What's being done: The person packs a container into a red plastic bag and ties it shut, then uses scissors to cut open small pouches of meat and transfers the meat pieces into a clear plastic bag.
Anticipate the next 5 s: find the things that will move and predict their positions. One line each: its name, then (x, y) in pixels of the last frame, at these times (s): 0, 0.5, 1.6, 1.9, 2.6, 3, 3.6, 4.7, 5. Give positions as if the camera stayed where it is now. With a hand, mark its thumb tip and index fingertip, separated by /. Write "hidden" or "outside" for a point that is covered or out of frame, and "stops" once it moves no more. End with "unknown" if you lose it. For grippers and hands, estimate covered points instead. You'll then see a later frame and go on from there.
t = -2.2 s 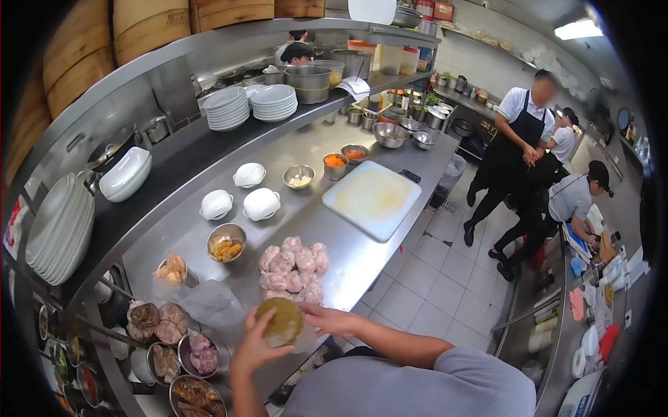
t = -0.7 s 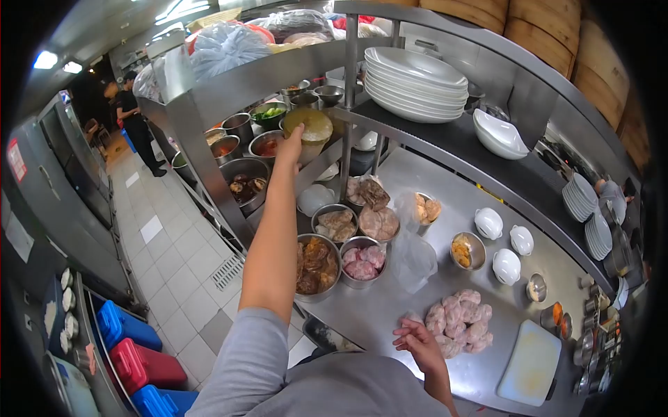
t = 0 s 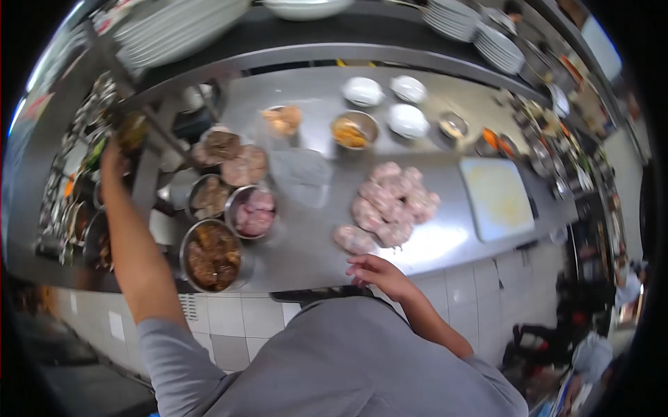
large clear plastic bag: (301, 175) (301, 175) (320, 243) (325, 257) (367, 305) (333, 311) (292, 280) (314, 251) (317, 255)
small pouch of raw meat: (354, 240) (354, 240) (354, 240) (354, 240) (354, 240) (354, 240) hidden (338, 226) (335, 235)
left hand: (112, 128)/(122, 137) (292, 193)/(281, 183) (336, 283)/(322, 262) (302, 303)/(290, 293) (328, 341)/(329, 326) (272, 322)/(282, 313) (240, 320)/(246, 308) (278, 290)/(269, 288) (337, 255)/(328, 237)
right hand: (358, 269)/(351, 260) (390, 260)/(383, 253) (341, 252)/(337, 222) (356, 262)/(359, 256) (424, 283)/(413, 277) (389, 299)/(384, 286) (340, 262)/(341, 242) (327, 214)/(328, 206) (322, 221)/(324, 216)

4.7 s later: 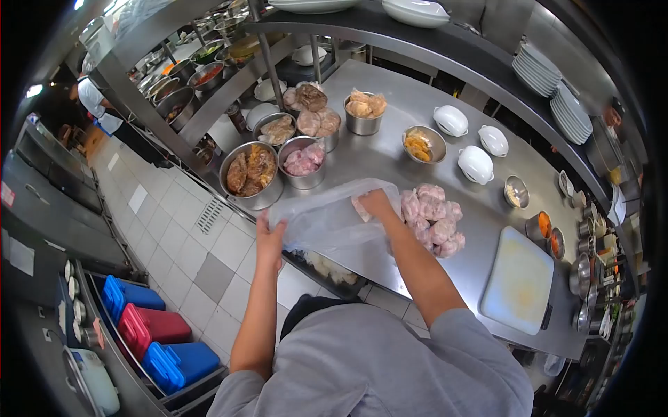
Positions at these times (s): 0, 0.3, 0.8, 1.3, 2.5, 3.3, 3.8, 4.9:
large clear plastic bag: (332, 219) (331, 225) (340, 209) (340, 218) (346, 203) (334, 212) (344, 209) (338, 202)
small pouch of raw meat: (362, 207) (353, 212) (352, 193) (350, 183) stops
small pouch of raw meat: hidden hidden hidden (395, 239) (347, 196) (336, 192) stops
small pouch of raw meat: hidden hidden hidden (408, 204) (408, 204) (396, 215) (331, 208) (329, 203)
left hand: (277, 214)/(272, 209) (343, 223)/(345, 204) (327, 238)/(330, 212) (302, 227)/(292, 200) (312, 207)/(315, 194) (295, 212)/(298, 199) (313, 220)/(311, 204) (305, 206)/(300, 185)
right hand: (359, 192)/(365, 188) (351, 195)/(356, 195) (356, 198)/(363, 187) (396, 254)/(402, 228) (344, 205)/(343, 197) (395, 208)/(401, 194) (325, 214)/(325, 197) (383, 237)/(388, 223)

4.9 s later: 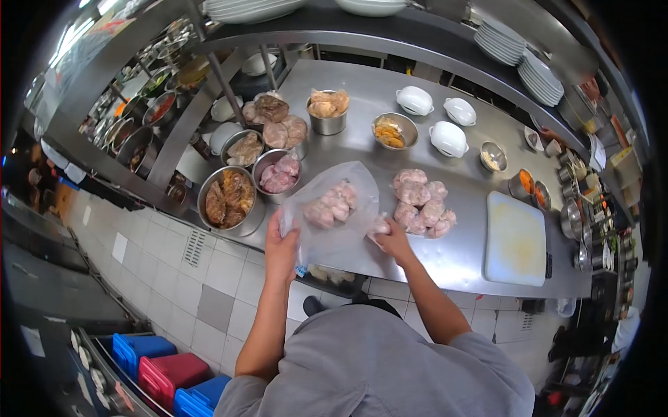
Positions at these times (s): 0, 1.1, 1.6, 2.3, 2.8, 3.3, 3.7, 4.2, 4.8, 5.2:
large clear plastic bag: (330, 214) (322, 213) (317, 216) (322, 210) (323, 208) (313, 210) (308, 214) (319, 203) (315, 204) (308, 213)
small pouch of raw meat: (380, 228) (300, 225) (300, 225) hidden hidden hidden hidden hidden hidden hidden
small pouch of raw meat: (408, 218) (404, 212) (386, 235) (290, 217) (288, 215) (288, 215) hidden hidden hidden hidden
small pouch of raw meat: (413, 194) (413, 194) (413, 194) (413, 194) (403, 188) (386, 201) (379, 217) (312, 191) hidden hidden
small pouch of raw meat: (431, 213) (431, 213) (431, 213) (431, 213) (431, 213) (431, 213) (431, 213) (431, 213) (410, 213) (382, 213)
left hand: (298, 226)/(287, 205) (279, 223)/(271, 207) (262, 215)/(271, 211) (274, 217)/(277, 206) (266, 224)/(265, 212) (255, 213)/(251, 198) (258, 217)/(245, 201) (263, 210)/(265, 212) (283, 216)/(276, 196) (284, 242)/(268, 212)
right hand: (377, 233)/(379, 218) (398, 222)/(398, 201) (386, 244)/(386, 218) (287, 228)/(280, 210) (392, 200)/(396, 181) (382, 210)/(389, 186) (379, 211)/(368, 196) (373, 205)/(377, 191) (400, 218)/(408, 200) (378, 201)/(371, 189)

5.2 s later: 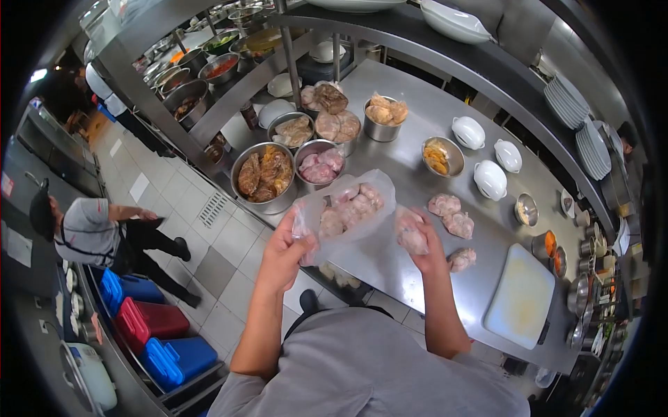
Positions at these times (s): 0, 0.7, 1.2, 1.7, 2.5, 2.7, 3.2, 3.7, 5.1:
large clear plastic bag: (344, 214) (343, 210) (358, 213) (345, 210) (354, 213) (351, 216) (347, 211) (340, 212) (404, 229)
small pouch of raw meat: (460, 260) (456, 260) (394, 247) hidden hidden hidden hidden hidden hidden
small pouch of raw meat: (458, 224) (458, 224) (458, 224) (456, 220) (378, 210) (369, 202) hidden hidden hidden
small pouch of raw meat: (444, 205) (444, 205) (444, 205) (444, 205) (444, 205) (444, 205) (437, 207) (405, 256) hidden
left hand: (313, 235)/(305, 201) (304, 228)/(297, 197) (327, 238)/(323, 205) (297, 225)/(290, 194) (330, 237)/(329, 206) (312, 229)/(307, 198) (301, 230)/(294, 200) (313, 241)/(307, 211) (389, 163)/(397, 130)
right hand: (413, 221)/(408, 208) (450, 253)/(466, 241) (396, 235)/(394, 218) (446, 224)/(462, 207) (384, 211)/(386, 197) (373, 206)/(376, 191) (434, 220)/(440, 195) (401, 254)/(405, 237) (505, 168)/(506, 156)

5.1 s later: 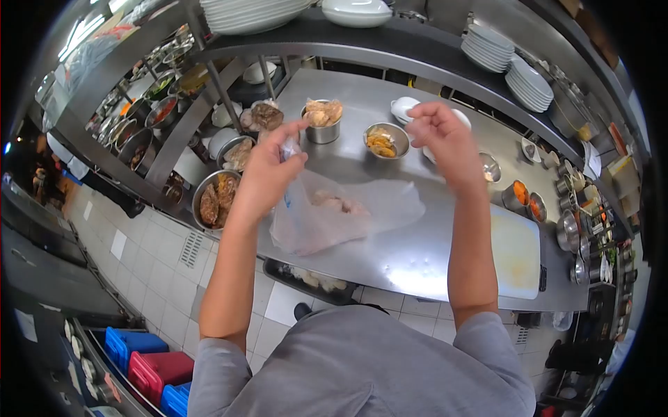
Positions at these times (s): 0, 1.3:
large clear plastic bag: (334, 212) (355, 224)
left hand: (302, 157)/(304, 127) (352, 220)/(349, 171)
right hand: (413, 126)/(415, 115) (358, 156)/(352, 164)

